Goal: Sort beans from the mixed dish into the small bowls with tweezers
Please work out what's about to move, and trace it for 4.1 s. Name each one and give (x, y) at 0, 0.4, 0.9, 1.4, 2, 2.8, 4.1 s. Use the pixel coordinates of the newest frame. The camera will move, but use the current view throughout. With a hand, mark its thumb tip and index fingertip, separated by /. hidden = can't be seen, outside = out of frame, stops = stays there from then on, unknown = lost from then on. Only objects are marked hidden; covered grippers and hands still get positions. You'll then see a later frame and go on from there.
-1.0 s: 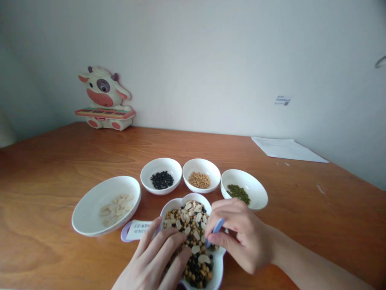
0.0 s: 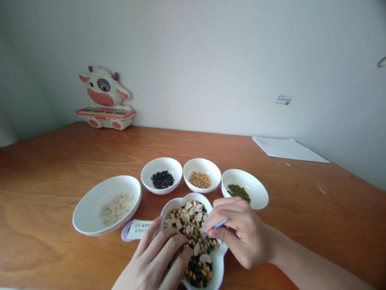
light purple tweezers: (215, 227) (215, 229) (219, 226) (253, 174) (251, 171) (216, 227) (215, 224)
right hand: (211, 229)/(207, 238) (211, 230)/(206, 239) (213, 225)/(209, 236) (246, 172)/(242, 176) (245, 170)/(243, 176) (211, 228)/(208, 238) (210, 226)/(206, 235)

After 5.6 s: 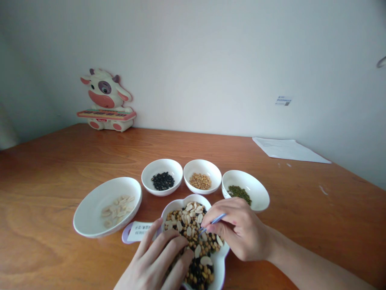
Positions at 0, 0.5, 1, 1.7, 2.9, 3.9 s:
light purple tweezers: (213, 222) (214, 222) (213, 222) (223, 211) (209, 233) (205, 227)
right hand: (208, 224)/(204, 232) (209, 224)/(205, 232) (208, 224)/(205, 232) (220, 211)/(213, 219) (204, 235)/(197, 240) (202, 229)/(195, 232)

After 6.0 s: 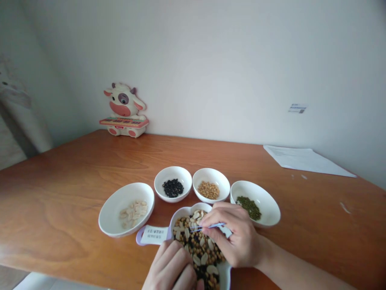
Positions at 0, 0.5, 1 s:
light purple tweezers: (208, 226) (208, 234) (206, 235)
right hand: (207, 227)/(205, 233) (205, 236)/(203, 239) (202, 237)/(200, 240)

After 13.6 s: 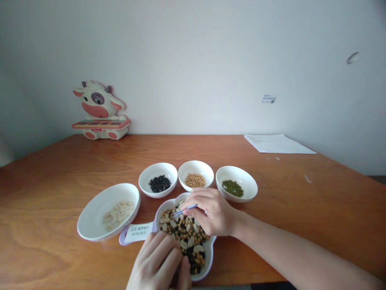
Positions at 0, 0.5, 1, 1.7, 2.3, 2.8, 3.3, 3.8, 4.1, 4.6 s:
light purple tweezers: (185, 209) (203, 178) (203, 176) (193, 219) (190, 220) (193, 215) (188, 218) (190, 213) (212, 175) (216, 183)
right hand: (185, 210)/(181, 216) (204, 178)/(200, 183) (200, 176)/(198, 182) (192, 216)/(193, 219) (188, 219)/(188, 223) (193, 213)/(191, 220) (187, 217)/(186, 223) (191, 211)/(188, 218) (213, 174)/(209, 180) (218, 178)/(216, 185)

